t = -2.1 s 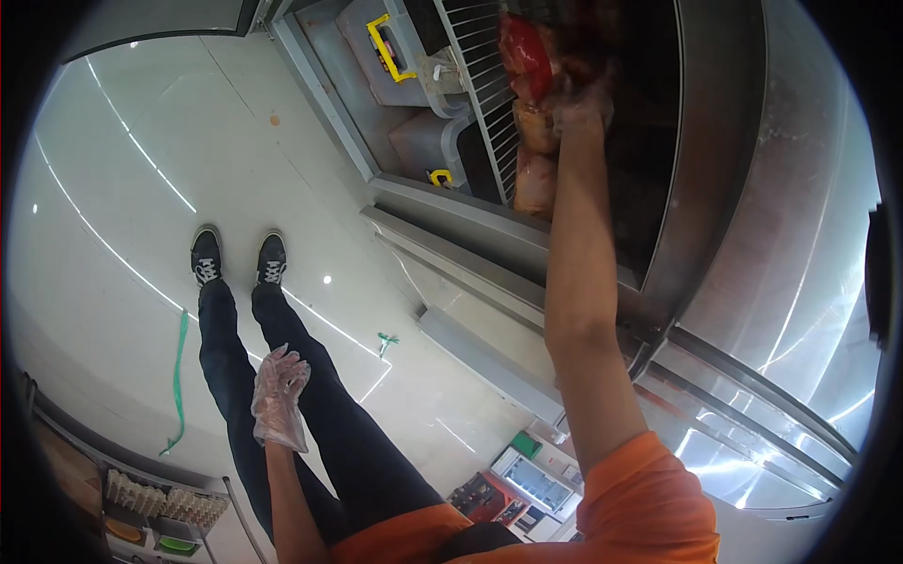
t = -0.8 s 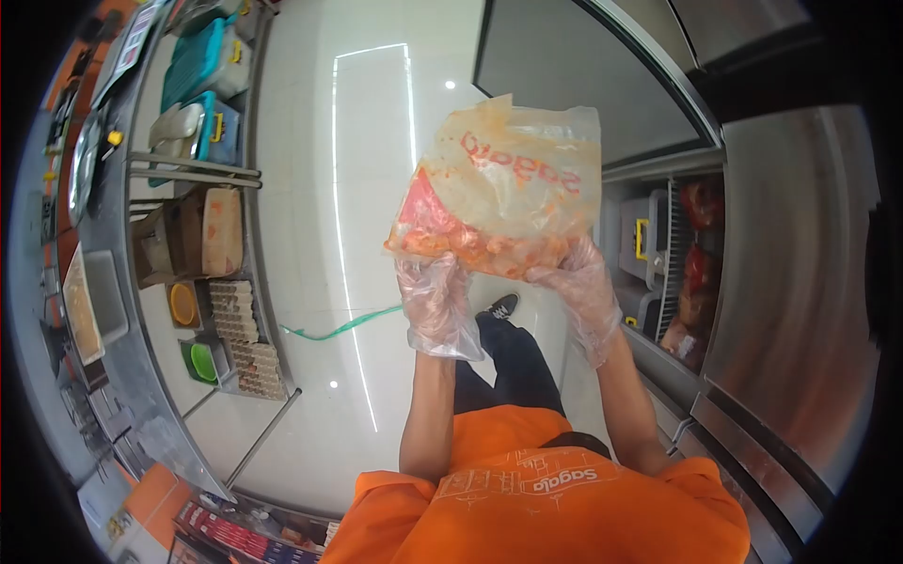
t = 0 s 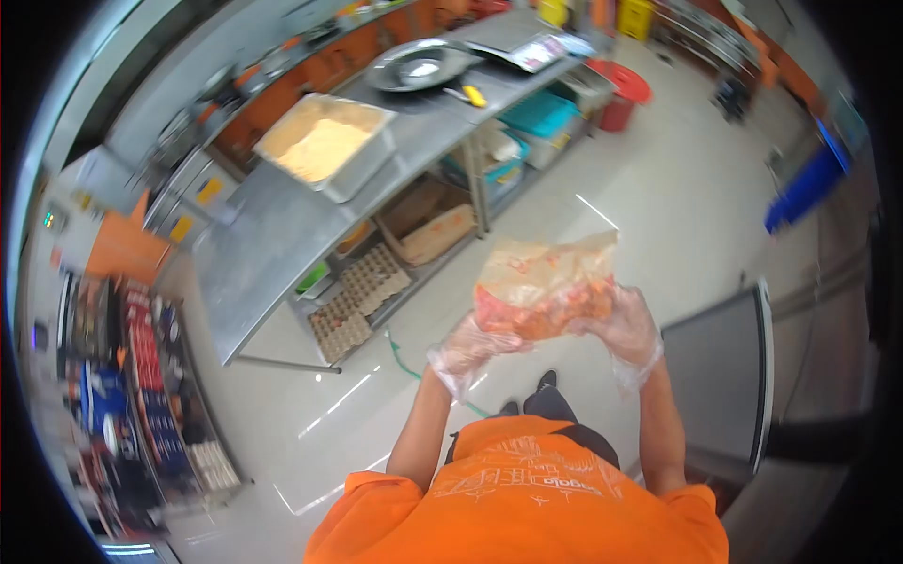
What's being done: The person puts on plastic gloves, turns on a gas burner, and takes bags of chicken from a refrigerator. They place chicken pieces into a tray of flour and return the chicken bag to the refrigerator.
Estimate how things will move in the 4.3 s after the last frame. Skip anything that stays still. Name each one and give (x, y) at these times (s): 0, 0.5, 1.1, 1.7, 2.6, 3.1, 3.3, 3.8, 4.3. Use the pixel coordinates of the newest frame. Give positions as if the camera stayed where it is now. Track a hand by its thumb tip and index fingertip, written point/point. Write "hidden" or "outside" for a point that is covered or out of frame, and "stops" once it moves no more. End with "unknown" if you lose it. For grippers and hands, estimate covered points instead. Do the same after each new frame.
clear chicken bag with red logo: (545, 289) (430, 119) (334, 79) (299, 88) (304, 95) (309, 92) (307, 90) (313, 89) (314, 104)
left hand: (519, 340)/(518, 298) (446, 156)/(438, 146) (346, 92)/(340, 87) (318, 105)/(317, 103) (311, 107)/(309, 107) (315, 110)/(310, 111) (315, 108)/(311, 110) (324, 113)/(321, 114) (316, 120)/(326, 120)
right hand: (572, 321)/(571, 295) (455, 117)/(443, 105) (333, 70)/(334, 73) (312, 86)/(310, 85) (304, 91)/(305, 91) (312, 93)/(313, 90) (308, 87)/(310, 83) (304, 90)/(306, 85) (312, 104)/(315, 104)

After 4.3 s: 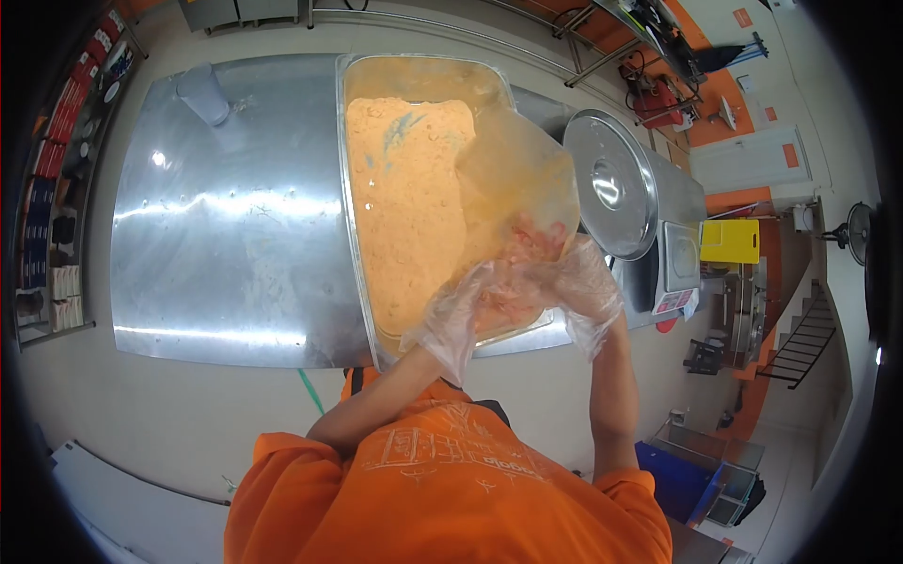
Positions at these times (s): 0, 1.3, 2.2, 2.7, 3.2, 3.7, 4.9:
clear chicken bag with red logo: (518, 226) (527, 228) (527, 234) (502, 237) (494, 222) (506, 232) (516, 301)
left hand: (488, 266)/(496, 261) (497, 261)/(517, 258) (479, 270)/(487, 267) (489, 273)/(499, 273) (480, 250)/(495, 256) (485, 263)/(504, 261) (463, 260)/(482, 262)
right hand: (522, 261)/(521, 240) (547, 236)/(546, 230) (563, 232)/(558, 235) (544, 231)/(545, 225) (515, 211)/(513, 218) (544, 196)/(541, 209) (548, 326)/(543, 322)

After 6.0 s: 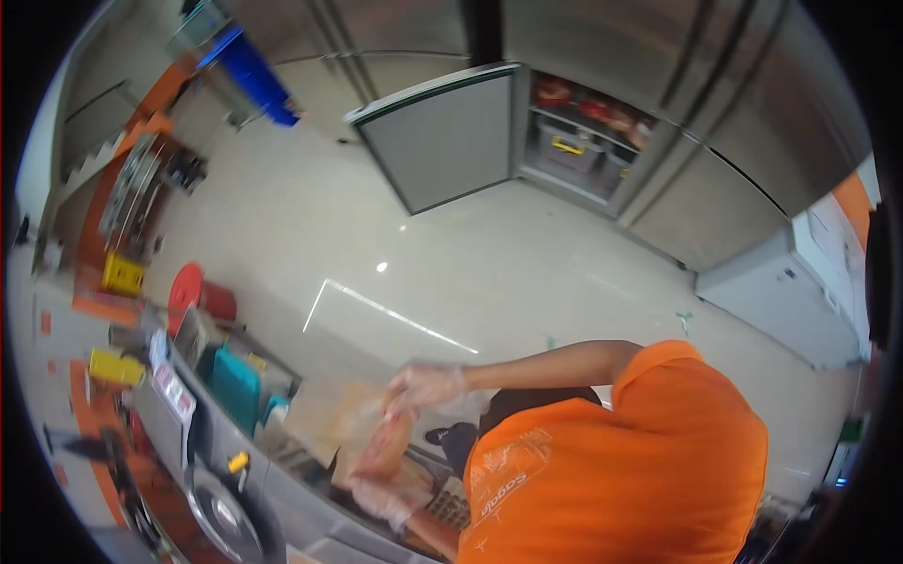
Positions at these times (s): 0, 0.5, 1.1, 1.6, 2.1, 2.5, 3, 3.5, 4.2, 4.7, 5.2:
clear chicken bag with red logo: (364, 430) (515, 213) (565, 96) hidden hidden hidden hidden hidden hidden hidden hidden
clear chicken bag with white label: hidden (621, 121) (621, 121) (621, 121) (621, 121) (621, 121) (620, 118) (614, 113) (555, 178) (483, 195) (423, 403)
left hand: (354, 451)/(351, 443) (467, 224)/(472, 225) (480, 233)/(492, 242) (522, 247)/(532, 254) (527, 254)/(535, 263) (529, 255)/(537, 267) (536, 232)/(542, 242) (601, 122)/(588, 114) (519, 158)/(526, 155) (446, 218)/(450, 206) (387, 451)/(376, 426)
right hand: (392, 412)/(388, 412) (546, 212)/(541, 213) (587, 91)/(584, 90) (611, 93)/(610, 94) (623, 96)/(624, 97) (619, 95)/(621, 96) (626, 90)/(628, 92) (627, 94)/(629, 94) (585, 137)/(583, 133) (540, 116)/(530, 117) (386, 390)/(376, 388)

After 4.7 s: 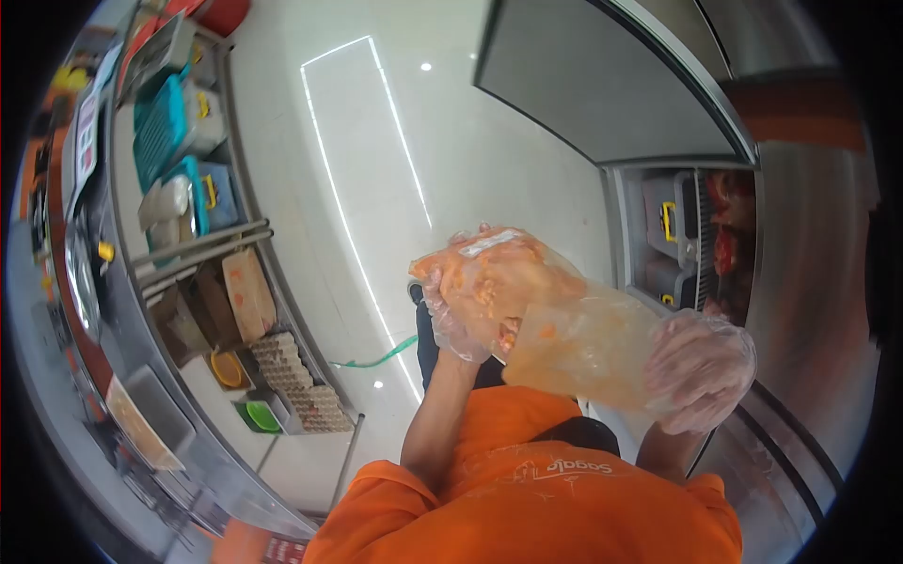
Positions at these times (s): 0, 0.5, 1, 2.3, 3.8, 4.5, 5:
clear chicken bag with white label: (511, 293) (239, 426) (165, 432) (202, 502) (203, 472) (195, 454) (206, 447)
left hand: (431, 263)/(464, 234) (193, 428)/(192, 401) (162, 472)/(151, 455) (203, 532)/(191, 515) (206, 496)/(197, 485) (199, 473)/(202, 484) (206, 469)/(202, 465)
right hand: (676, 427)/(676, 397) (186, 492)/(178, 475) (121, 455)/(115, 440) (180, 506)/(179, 508) (191, 497)/(194, 498) (187, 476)/(190, 476) (189, 465)/(191, 460)

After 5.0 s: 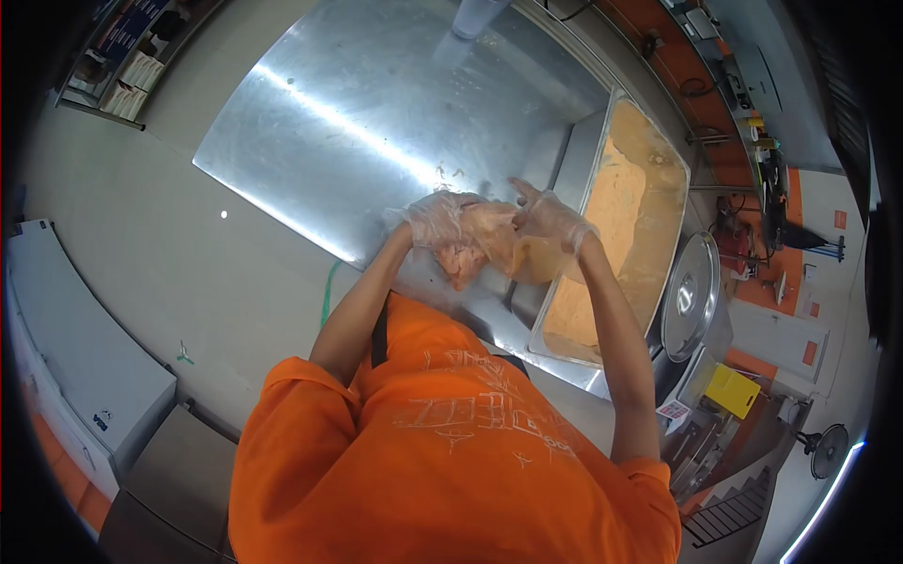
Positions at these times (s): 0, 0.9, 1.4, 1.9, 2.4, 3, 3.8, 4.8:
clear chicken bag with white label: (483, 237) (473, 240) (461, 249) (475, 249) (454, 248) (460, 258) (455, 251) (445, 246)
left hand: (473, 245)/(485, 204) (456, 247)/(487, 206) (443, 262)/(469, 215) (465, 263)/(468, 231) (409, 228)/(452, 253) (453, 256)/(464, 251) (421, 229)/(464, 231) (423, 230)/(454, 225)
right hand: (514, 229)/(512, 218) (509, 237)/(505, 222) (480, 247)/(475, 230) (479, 278)/(490, 239) (481, 309)/(489, 258) (495, 322)/(511, 251) (495, 289)/(487, 270) (471, 289)/(443, 238)

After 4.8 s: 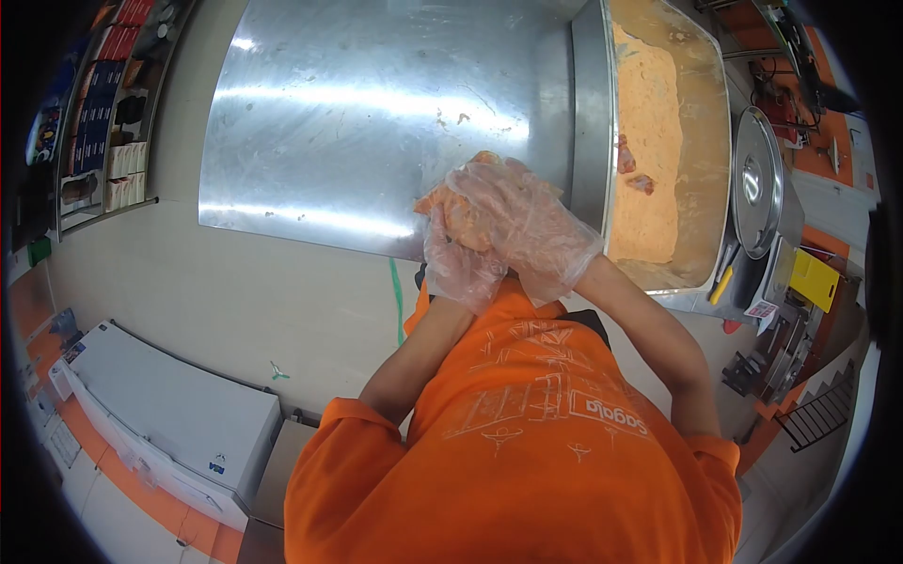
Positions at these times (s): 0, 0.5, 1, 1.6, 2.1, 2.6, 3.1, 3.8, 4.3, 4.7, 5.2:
clear chicken bag with white label: (468, 211) (471, 216) (490, 209) (481, 209) (474, 209) (468, 211) (458, 206) (463, 220) (469, 199) (478, 192) (486, 195)
pale raw chicken strip: hidden hidden hidden hidden hidden hidden hidden hidden hidden (642, 123) (706, 150)
left hand: (437, 203)/(471, 182) (451, 198)/(484, 181) (447, 195)/(484, 178) (432, 195)/(479, 175) (430, 198)/(475, 178) (447, 200)/(475, 177) (435, 196)/(458, 176) (441, 194)/(466, 175) (429, 184)/(459, 164) (446, 179)/(478, 162) (449, 187)/(489, 176)
right hand: (513, 249)/(461, 205) (529, 258)/(467, 206) (604, 236)/(617, 185) (537, 227)/(530, 212) (512, 228)/(507, 198) (491, 215)/(500, 204) (469, 202)/(460, 170) (448, 213)/(425, 193) (497, 181)/(462, 161) (666, 148)/(650, 137) (648, 204)/(655, 187)

